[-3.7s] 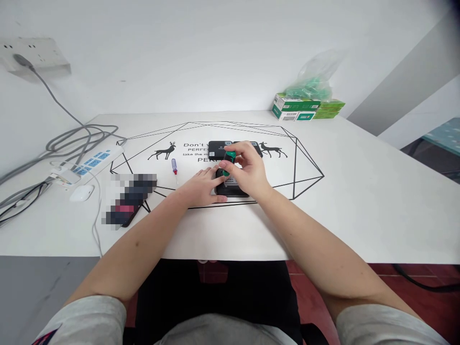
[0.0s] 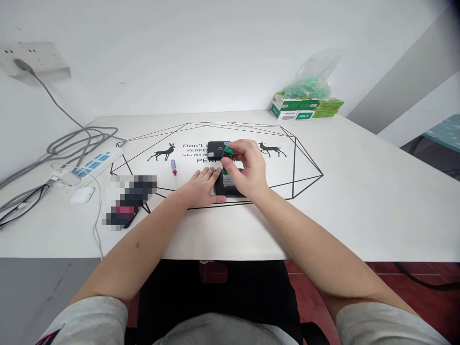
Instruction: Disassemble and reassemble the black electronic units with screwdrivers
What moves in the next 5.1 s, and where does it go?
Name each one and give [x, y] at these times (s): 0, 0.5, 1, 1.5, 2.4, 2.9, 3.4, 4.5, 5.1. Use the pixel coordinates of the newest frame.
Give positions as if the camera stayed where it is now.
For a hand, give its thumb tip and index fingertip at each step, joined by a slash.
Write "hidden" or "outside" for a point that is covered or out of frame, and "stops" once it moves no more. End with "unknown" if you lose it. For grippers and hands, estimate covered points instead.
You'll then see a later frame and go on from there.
right hand: [225, 160]/[226, 149] [229, 163]/[223, 149] [239, 158]/[222, 151] [217, 166]/[229, 149] [225, 163]/[220, 149] [223, 163]/[226, 146] [224, 161]/[228, 145] [229, 164]/[224, 146] [230, 164]/[221, 146]

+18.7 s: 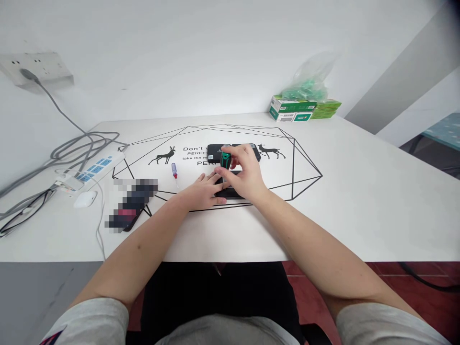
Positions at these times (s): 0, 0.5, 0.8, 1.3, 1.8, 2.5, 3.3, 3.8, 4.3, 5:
green and black screwdriver: [225, 164] [225, 163] [224, 165] [225, 162] [226, 162] [226, 163] [245, 149] [237, 153] stops
right hand: [219, 167]/[220, 151] [219, 168]/[218, 150] [225, 165]/[216, 149] [226, 167]/[218, 147] [227, 167]/[218, 149] [227, 167]/[218, 150] [244, 153]/[243, 135] [235, 158]/[233, 140] [238, 149]/[234, 140] [237, 149]/[235, 142]

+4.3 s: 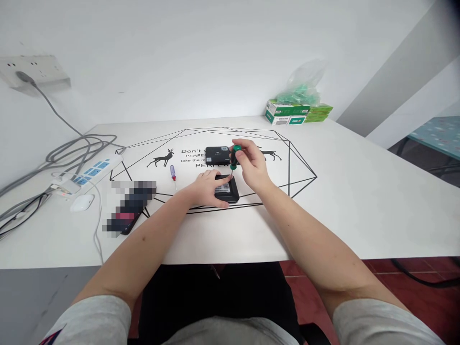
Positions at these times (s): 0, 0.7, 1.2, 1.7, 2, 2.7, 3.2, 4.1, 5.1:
right hand: [235, 151]/[231, 143] [235, 152]/[232, 145] [231, 154]/[233, 143] [230, 156]/[232, 143] [235, 157]/[234, 140] [228, 157]/[234, 142] [229, 156]/[234, 142] [233, 157]/[234, 139] [230, 160]/[231, 140]

